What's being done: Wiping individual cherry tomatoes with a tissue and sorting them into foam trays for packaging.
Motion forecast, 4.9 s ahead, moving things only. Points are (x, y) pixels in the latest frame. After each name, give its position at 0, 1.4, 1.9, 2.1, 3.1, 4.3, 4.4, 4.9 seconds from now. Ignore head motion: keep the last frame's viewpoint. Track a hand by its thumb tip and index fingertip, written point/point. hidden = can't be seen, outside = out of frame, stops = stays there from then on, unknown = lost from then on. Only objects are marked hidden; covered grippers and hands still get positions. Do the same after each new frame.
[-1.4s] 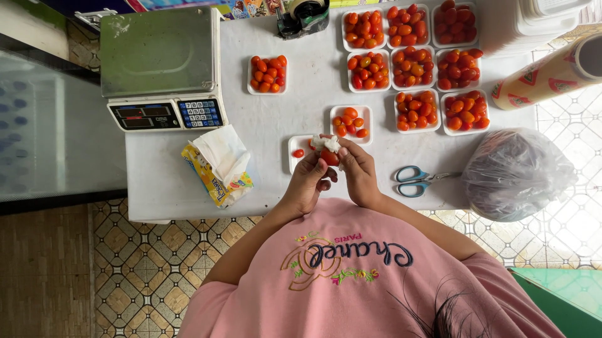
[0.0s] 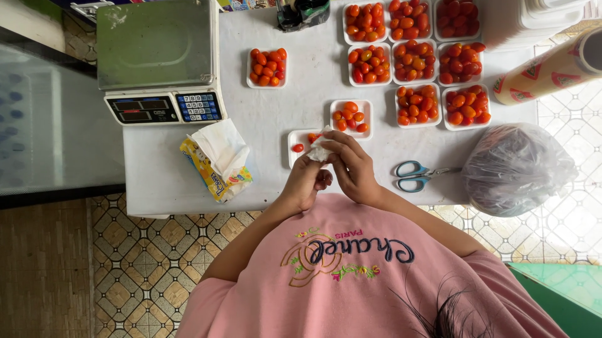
crumpled white tissue: (321, 149) (326, 140) (322, 144) (326, 135) (368, 129) (322, 137) (327, 136) (319, 145)
red cherry tomato: (325, 158) (322, 151) (320, 153) (327, 147) (364, 108) stops
red cherry tomato: (297, 147) (297, 147) (297, 147) (296, 147) (291, 147) (328, 151) (332, 152) (321, 158)
left hand: (328, 154)/(330, 152) (332, 154)/(321, 143) (333, 155)/(326, 146) (332, 153)/(318, 143) (289, 162)/(288, 153) (324, 150)/(331, 153) (329, 153)/(334, 151) (318, 157)/(318, 147)
right hand: (335, 152)/(323, 143) (343, 145)/(332, 143) (339, 146)/(327, 143) (344, 139)/(336, 136) (361, 109)/(365, 105) (329, 145)/(324, 135) (336, 144)/(330, 135) (331, 150)/(321, 145)

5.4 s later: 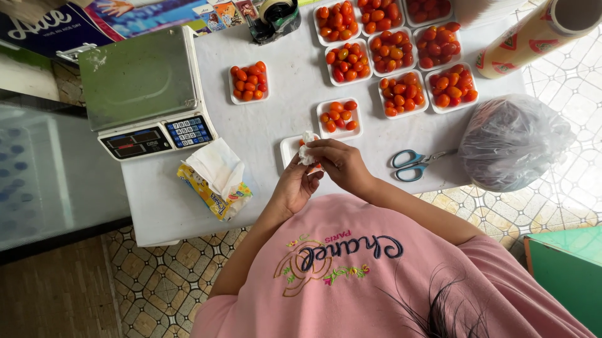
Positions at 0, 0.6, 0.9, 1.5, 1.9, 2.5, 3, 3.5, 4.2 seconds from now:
crumpled white tissue: (307, 151) (308, 151) (314, 146) (308, 155) (324, 138) (326, 155) (350, 128) (356, 120) (313, 143)
red cherry tomato: (310, 163) (314, 162) (316, 162) (318, 155) (320, 149) (312, 151) (345, 127) (347, 123) hidden
left hand: (312, 156)/(312, 152) (314, 158)/(315, 159) (312, 157)/(313, 154) (317, 158)/(317, 157) (324, 157)/(318, 143) (319, 157)/(313, 142) (299, 167)/(294, 158) (311, 148)/(305, 145) (316, 150)/(325, 159)
right hand: (317, 154)/(308, 150) (316, 158)/(307, 155) (320, 151)/(314, 141) (315, 157)/(308, 151) (329, 137)/(325, 135) (321, 144)/(317, 151) (344, 127)/(348, 124) (352, 118)/(354, 116) (321, 144)/(311, 137)

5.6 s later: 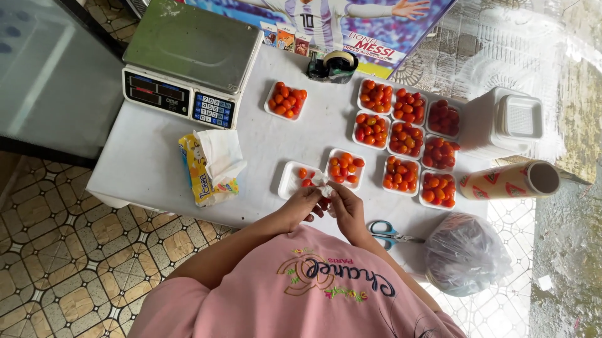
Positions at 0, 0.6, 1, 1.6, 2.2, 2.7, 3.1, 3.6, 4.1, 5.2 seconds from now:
crumpled white tissue: (323, 186) (322, 183) (316, 188) (334, 184) (349, 185) (355, 178) (339, 171) (325, 176) (327, 175) (329, 182)
orange-red cherry tomato: (322, 198) hidden hidden (327, 182) (355, 176) (351, 172) stops
orange-red cherry tomato: hidden hidden hidden hidden hidden (297, 195) (317, 185) (326, 188) stops
left hand: (325, 188)/(328, 199) (333, 193)/(328, 195) (322, 195)/(322, 197) (328, 186)/(328, 175) (306, 193)/(306, 182) (303, 202)/(294, 191) (317, 188)/(319, 180) (325, 189)/(330, 185) (325, 186)/(328, 186) (326, 175)/(331, 193)
right hand: (334, 193)/(325, 184) (339, 191)/(331, 180) (327, 196)/(321, 185) (340, 183)/(333, 176) (346, 181)/(346, 183) (353, 181)/(354, 178) (347, 175)/(343, 167) (336, 177)/(326, 170) (336, 177)/(327, 175) (337, 188)/(326, 184)

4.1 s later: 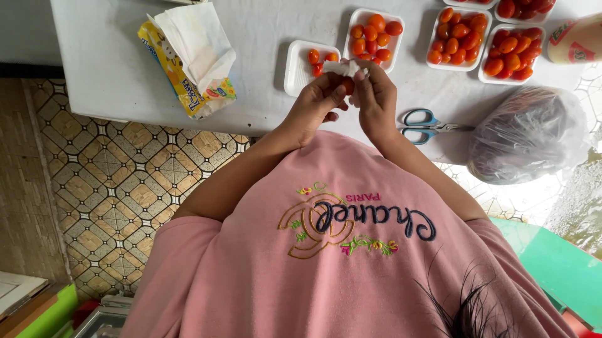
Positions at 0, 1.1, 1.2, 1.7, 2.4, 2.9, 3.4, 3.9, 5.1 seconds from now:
crumpled white tissue: (346, 69) (350, 81) (359, 83) (367, 73) (368, 80) (369, 73) (364, 102) (386, 65) (380, 66)
orange-red cherry tomato: (346, 85) (346, 94) (349, 92) (358, 87) (364, 100) (363, 98) (356, 98) (390, 58) (395, 45)
left hand: (345, 86)/(349, 83) (345, 72)/(354, 95) (341, 66)/(356, 94) (352, 79)/(360, 93) (367, 99)/(363, 114) (359, 106)/(364, 86) (355, 108)/(347, 76) (308, 89)/(308, 71) (330, 76)/(329, 60)
right hand: (360, 72)/(346, 67) (362, 91)/(346, 83) (369, 78)/(351, 85) (379, 74)/(362, 74) (383, 72)/(364, 87) (378, 70)/(362, 82) (371, 67)/(364, 83) (377, 61)/(381, 56) (375, 72)/(388, 60)

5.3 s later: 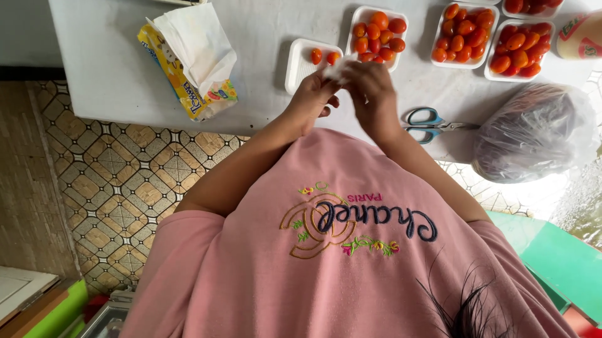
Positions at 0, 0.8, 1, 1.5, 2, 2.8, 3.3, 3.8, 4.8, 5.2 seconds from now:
crumpled white tissue: (339, 70) (354, 76) (373, 64) (352, 74) (346, 85) (348, 82) (354, 79) (363, 78) (349, 97) (357, 88)
deep red cherry tomato: (326, 67) (339, 81) (347, 80) (349, 95) (347, 97) (344, 99) (351, 93) (350, 93) (335, 98) (336, 93)
left hand: (345, 79)/(345, 75) (333, 69)/(347, 68) (342, 77)/(340, 58) (357, 102)/(340, 59) (350, 97)/(344, 88) (340, 80)/(352, 87) (351, 92)/(342, 73) (351, 100)/(347, 87) (342, 104)/(338, 87) (330, 88)/(330, 73)
right hand: (347, 80)/(343, 75) (365, 82)/(357, 72) (383, 70)/(382, 58) (367, 83)/(357, 72) (361, 86)/(353, 79) (356, 88)/(354, 80) (361, 83)/(356, 75) (364, 83)/(359, 74) (346, 100)/(345, 94) (352, 90)/(351, 87)

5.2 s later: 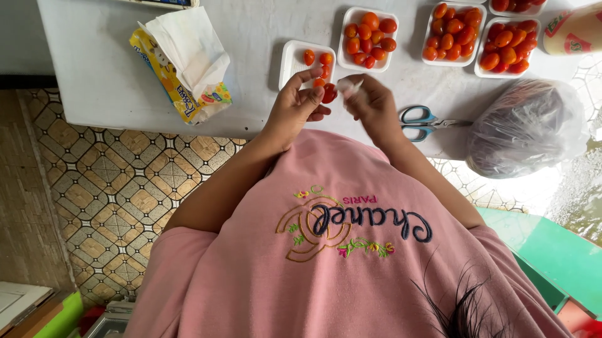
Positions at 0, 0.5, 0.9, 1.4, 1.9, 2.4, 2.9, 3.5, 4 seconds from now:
crumpled white tissue: (349, 88) (369, 59) (397, 53) (372, 77) (334, 78) (340, 80) (349, 74) (343, 80) (338, 83)
deep red cherry tomato: (328, 93) (364, 57) (373, 53) stops
orange-red cherry tomato: (319, 84) (319, 84) (316, 85) (336, 82) (342, 93) (344, 97) (337, 86) (343, 89) (341, 93)
left hand: (323, 88)/(322, 74) (300, 91)/(297, 84) (328, 89)/(310, 82) (331, 85)/(333, 75) (338, 91)/(338, 77) (340, 95)/(340, 81) (336, 84)/(337, 77) (337, 89)/(340, 70) (335, 89)/(339, 79)
right hand: (344, 90)/(343, 87) (376, 62)/(371, 42) (390, 53)/(401, 51) (367, 85)/(371, 70) (351, 80)/(340, 75) (354, 80)/(351, 75) (359, 79)/(355, 73) (353, 83)/(350, 76) (349, 85)/(347, 79)

